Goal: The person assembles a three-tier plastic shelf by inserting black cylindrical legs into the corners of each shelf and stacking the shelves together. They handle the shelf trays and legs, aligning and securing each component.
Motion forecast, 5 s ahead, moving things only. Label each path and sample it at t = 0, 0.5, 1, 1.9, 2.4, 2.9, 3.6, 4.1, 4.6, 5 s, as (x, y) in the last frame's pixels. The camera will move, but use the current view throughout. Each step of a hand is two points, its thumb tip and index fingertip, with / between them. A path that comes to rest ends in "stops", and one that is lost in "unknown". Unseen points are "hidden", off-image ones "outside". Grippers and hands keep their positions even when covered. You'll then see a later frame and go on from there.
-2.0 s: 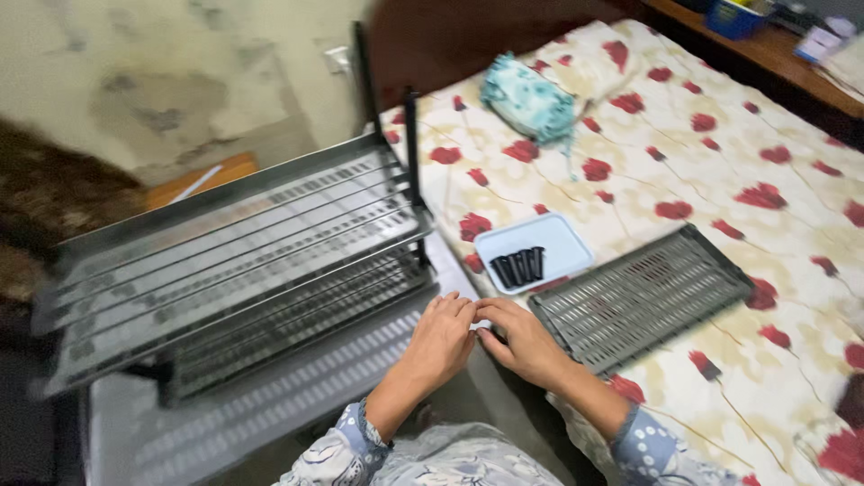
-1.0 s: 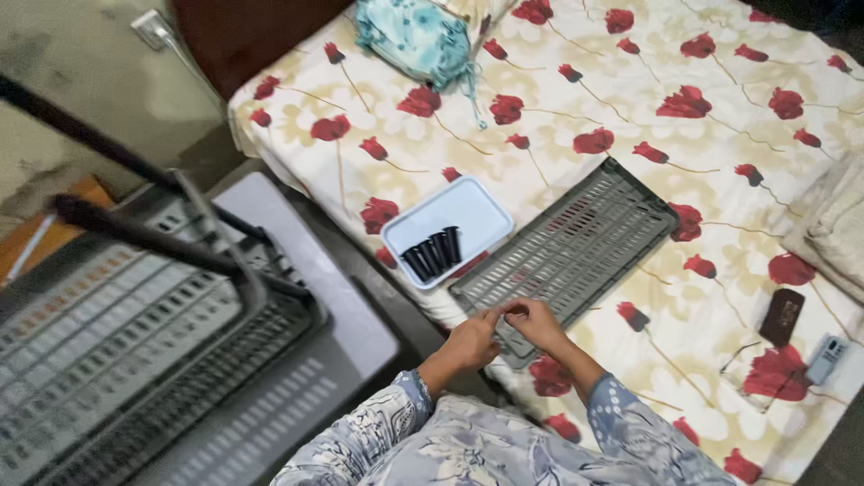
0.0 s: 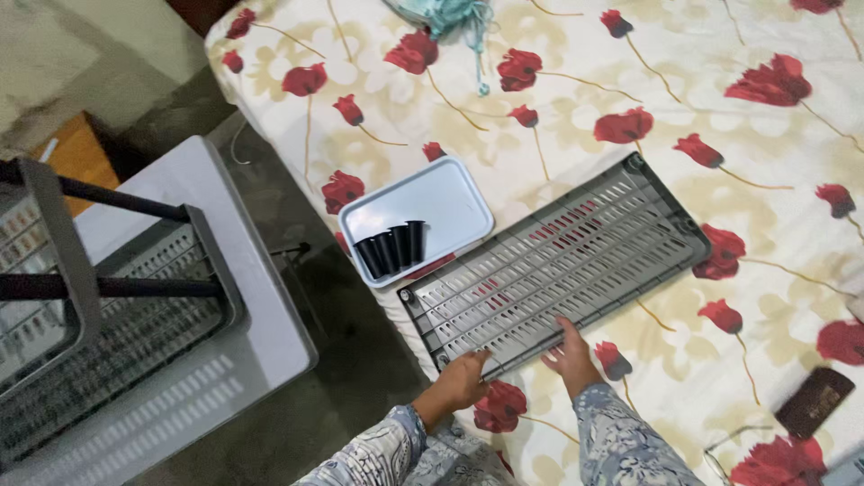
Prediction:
gray slotted plastic shelf tray: (555, 267) (547, 272) (505, 275) outside outside outside outside outside outside outside
left hand: (487, 387)/(488, 350) (494, 387)/(492, 348) (436, 434)/(432, 400) outside outside outside outside outside outside outside
right hand: (557, 310)/(557, 324) (538, 297)/(539, 289) (515, 283)/(517, 276) outside outside outside outside outside outside outside

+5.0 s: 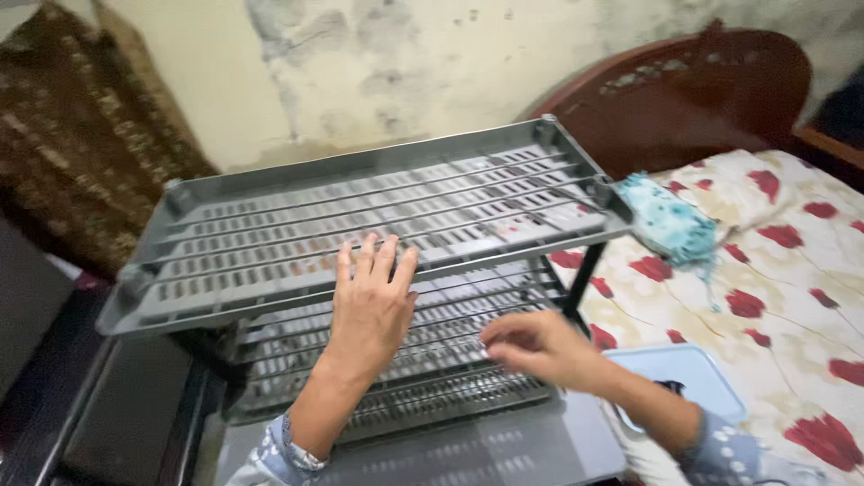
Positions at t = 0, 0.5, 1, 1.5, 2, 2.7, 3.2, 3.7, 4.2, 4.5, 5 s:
gray slotted plastic shelf tray: (371, 227) (416, 242) (431, 243) (441, 245) (448, 250) (423, 237) (446, 221) (529, 212) (462, 233) (445, 238) (457, 240)
left hand: (413, 295)/(413, 247) (601, 287)/(615, 197) (606, 279)/(608, 190) (603, 274)/(622, 202) (602, 284)/(624, 212) (589, 285)/(607, 207) (595, 296)/(601, 208) (643, 220)/(606, 184) (575, 170)/(547, 145) (552, 170)/(527, 164) (556, 163)/(532, 173)
right hand: (494, 354)/(484, 344) (607, 274)/(613, 244) (596, 270)/(590, 248) (591, 270)/(588, 256) (593, 277)/(591, 249) (579, 283)/(569, 260) (573, 245)/(559, 229) (563, 205)/(551, 191) (535, 209)/(523, 197) (538, 204)/(527, 195) (540, 203)/(525, 189)

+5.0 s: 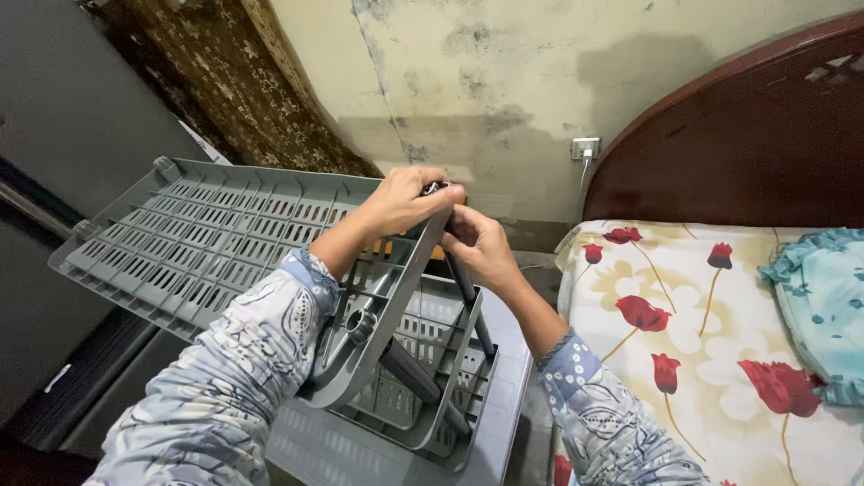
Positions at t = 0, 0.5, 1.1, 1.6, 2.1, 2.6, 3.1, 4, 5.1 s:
gray slotted plastic shelf tray: (247, 248) (243, 250) (243, 243) (219, 258) (194, 265) (169, 273) (179, 267) (193, 266) (231, 249)
left hand: (455, 192)/(443, 193) (450, 180)/(442, 189) (450, 183)/(445, 190) (439, 180)/(436, 183) (415, 206)/(397, 167) (397, 306)/(393, 256) (397, 309)/(394, 254) (402, 263)/(386, 265) (474, 186)/(440, 200)
right hand: (440, 234)/(436, 210) (433, 234)/(424, 219) (431, 248)/(429, 222) (399, 343)/(398, 310) (350, 377)/(352, 351) (354, 364)/(354, 347) (345, 366)/(343, 348) (426, 293)/(429, 266) (412, 251)/(413, 240)

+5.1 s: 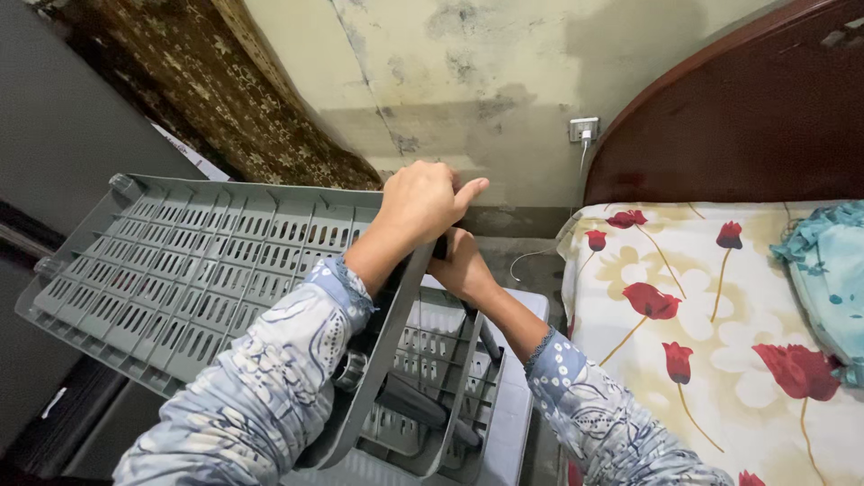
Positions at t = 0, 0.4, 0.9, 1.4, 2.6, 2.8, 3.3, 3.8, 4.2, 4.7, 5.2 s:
gray slotted plastic shelf tray: (216, 277) (199, 281) (168, 299) (197, 285) (226, 277) (236, 263) (236, 263) (236, 263) (236, 263) (236, 263) (201, 276)
left hand: (483, 185)/(445, 202) (488, 192)/(446, 207) (480, 184)/(458, 157) (432, 349)/(419, 261) (436, 353)/(431, 270) (422, 356)/(411, 264) (109, 480)/(216, 365) outside outside outside/(2, 310) (102, 298)/(119, 274)
right hand: (417, 258)/(418, 246) (416, 253)/(419, 234) (437, 292)/(443, 272) (361, 419)/(356, 379) (381, 416)/(383, 388) (395, 445)/(395, 375) (238, 459)/(224, 409) outside outside/(19, 414) outside outside/(38, 251)

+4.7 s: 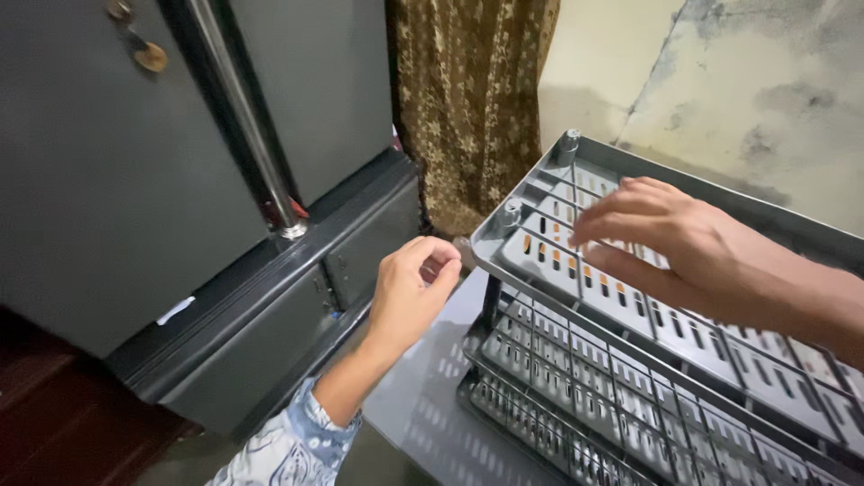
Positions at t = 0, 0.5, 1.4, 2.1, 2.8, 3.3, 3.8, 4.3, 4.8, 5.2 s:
gray slotted plastic shelf tray: (715, 290) (753, 309) (743, 280) (709, 256) (680, 241) (692, 245) (686, 230) (683, 231) (679, 236) (706, 260)
left hand: (455, 264)/(454, 259) (534, 279)/(545, 255) (560, 287)/(571, 271) (561, 288)/(572, 273) (555, 200)/(558, 181) (566, 199)/(571, 187) (561, 199)/(569, 178) (559, 201)/(565, 184) (568, 209)/(577, 191) (571, 212)/(581, 200)
right hand: (594, 265)/(579, 243) (516, 204)/(521, 206) (530, 210)/(531, 239) (525, 219)/(526, 222) (586, 119)/(585, 143) (553, 140)/(580, 171) (562, 153)/(576, 167) (564, 153)/(575, 163) (574, 124)/(582, 150) (550, 150)/(575, 185)

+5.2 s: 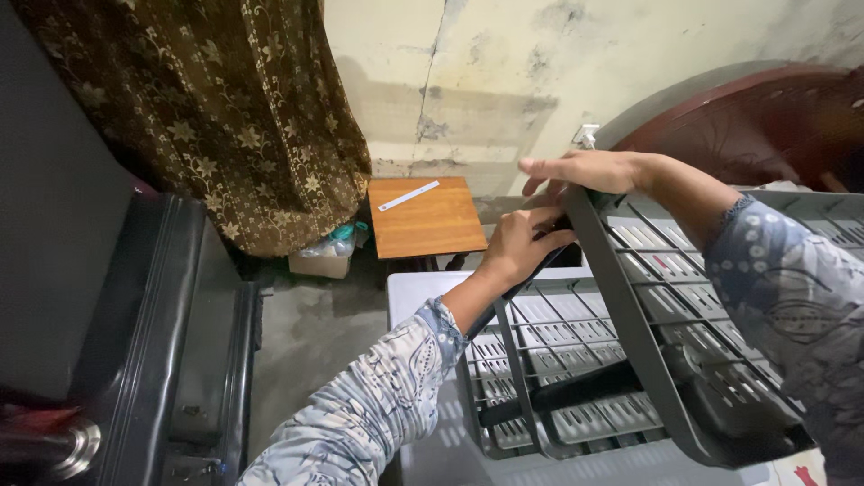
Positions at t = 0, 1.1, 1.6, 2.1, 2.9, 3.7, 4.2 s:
gray slotted plastic shelf tray: (803, 290) (787, 273) (796, 299) (819, 317) (861, 321) outside outside
left hand: (572, 235)/(566, 213) (573, 235)/(567, 214) (567, 238)/(561, 210) (652, 390)/(656, 365) (672, 369)/(669, 333) (667, 353)/(659, 324) (656, 354)/(649, 325)
right hand: (526, 162)/(533, 188) (531, 175)/(526, 176) (587, 162)/(587, 154) (659, 323)/(639, 328) (664, 303)/(632, 287) (673, 278)/(659, 246) (653, 213)/(633, 194)

